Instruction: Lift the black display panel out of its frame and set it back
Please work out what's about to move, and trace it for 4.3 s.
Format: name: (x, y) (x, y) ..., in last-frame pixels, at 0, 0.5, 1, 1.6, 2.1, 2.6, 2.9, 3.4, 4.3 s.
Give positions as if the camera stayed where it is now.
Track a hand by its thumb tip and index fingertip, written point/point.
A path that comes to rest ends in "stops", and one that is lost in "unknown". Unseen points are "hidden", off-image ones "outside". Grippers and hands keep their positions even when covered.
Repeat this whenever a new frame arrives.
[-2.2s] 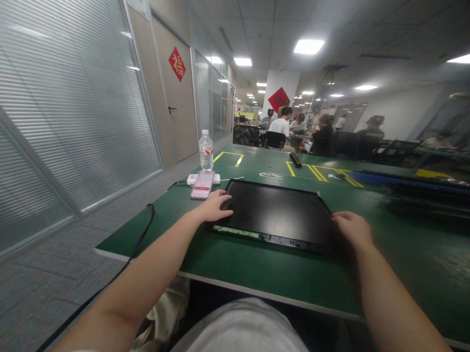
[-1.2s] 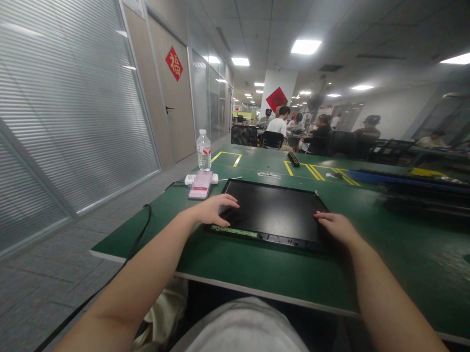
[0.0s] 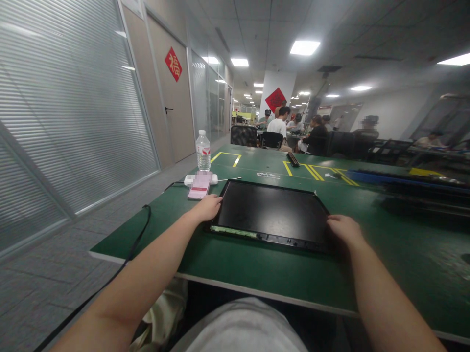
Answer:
black display panel: (271, 211) (272, 211) (271, 211) (271, 211) (269, 207) (270, 208) (271, 208) (271, 207) (275, 201)
left hand: (220, 204)/(225, 202) (218, 205)/(225, 204) (217, 205)/(225, 204) (216, 204)/(225, 196) (222, 198)/(224, 188) (231, 201)/(230, 194) (231, 201)/(230, 193) (232, 202)/(231, 193) (233, 196)/(233, 183)

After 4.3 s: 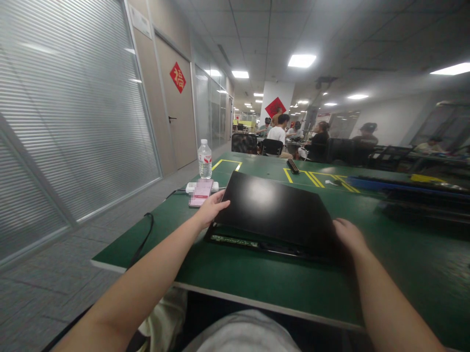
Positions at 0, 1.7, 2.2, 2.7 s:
left hand: (234, 203)/(234, 191) (229, 206)/(230, 200) (230, 214)/(234, 210) (231, 218)/(235, 214)

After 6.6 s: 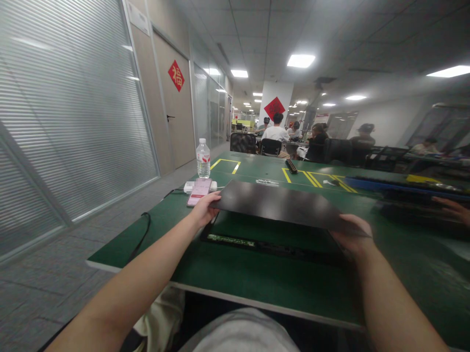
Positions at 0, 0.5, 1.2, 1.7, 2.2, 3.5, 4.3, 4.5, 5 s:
black display panel: (283, 204) (267, 201) (268, 209) (270, 213) stops
left hand: (221, 198)/(225, 191) (214, 194)/(219, 185) (227, 201)/(219, 195) (231, 207)/(223, 199) stops

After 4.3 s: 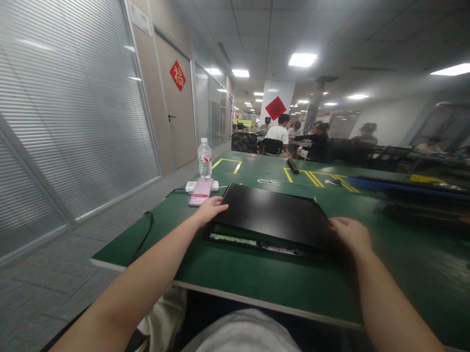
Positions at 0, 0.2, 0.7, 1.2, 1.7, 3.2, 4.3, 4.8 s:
left hand: (232, 208)/(228, 201) (232, 206)/(227, 200) (231, 205)/(227, 200) (231, 205)/(228, 200) (228, 202)/(228, 195) (220, 208)/(226, 211) (218, 210)/(227, 211) (223, 209)/(227, 211)

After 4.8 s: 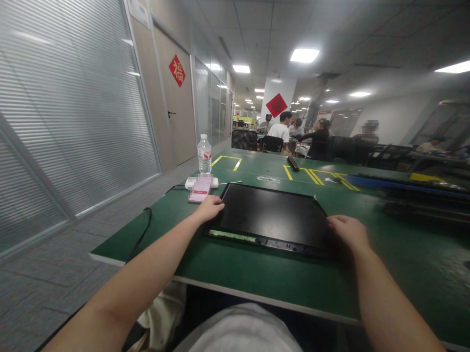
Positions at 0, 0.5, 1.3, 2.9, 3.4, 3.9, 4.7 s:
left hand: (223, 206)/(226, 208) (231, 214)/(224, 204) (231, 215)/(224, 205) (229, 226)/(233, 207) (229, 228)/(235, 211) (222, 210)/(227, 202) (221, 205)/(227, 194)
right hand: (331, 220)/(327, 221) (330, 220)/(327, 221) (330, 221)/(327, 221) (318, 223)/(313, 218) (318, 225)/(311, 221) (328, 221)/(323, 217) (326, 225)/(323, 223)

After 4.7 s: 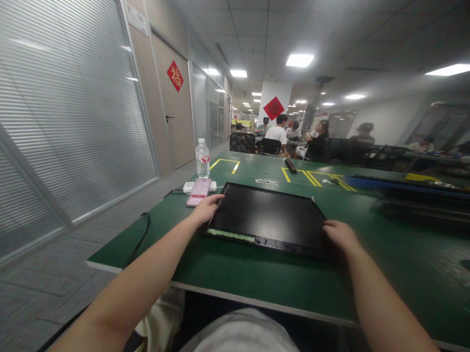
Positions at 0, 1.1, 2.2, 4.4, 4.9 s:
black display panel: (268, 214) (268, 214) (267, 212) (282, 202) hidden
left hand: (219, 208)/(225, 197) (228, 209)/(226, 199) (227, 207)/(227, 196) (225, 198)/(228, 190) (223, 212)/(227, 204)
right hand: (325, 227)/(322, 224) (325, 227)/(322, 224) (323, 229)/(320, 225) (341, 212)/(338, 214) unknown

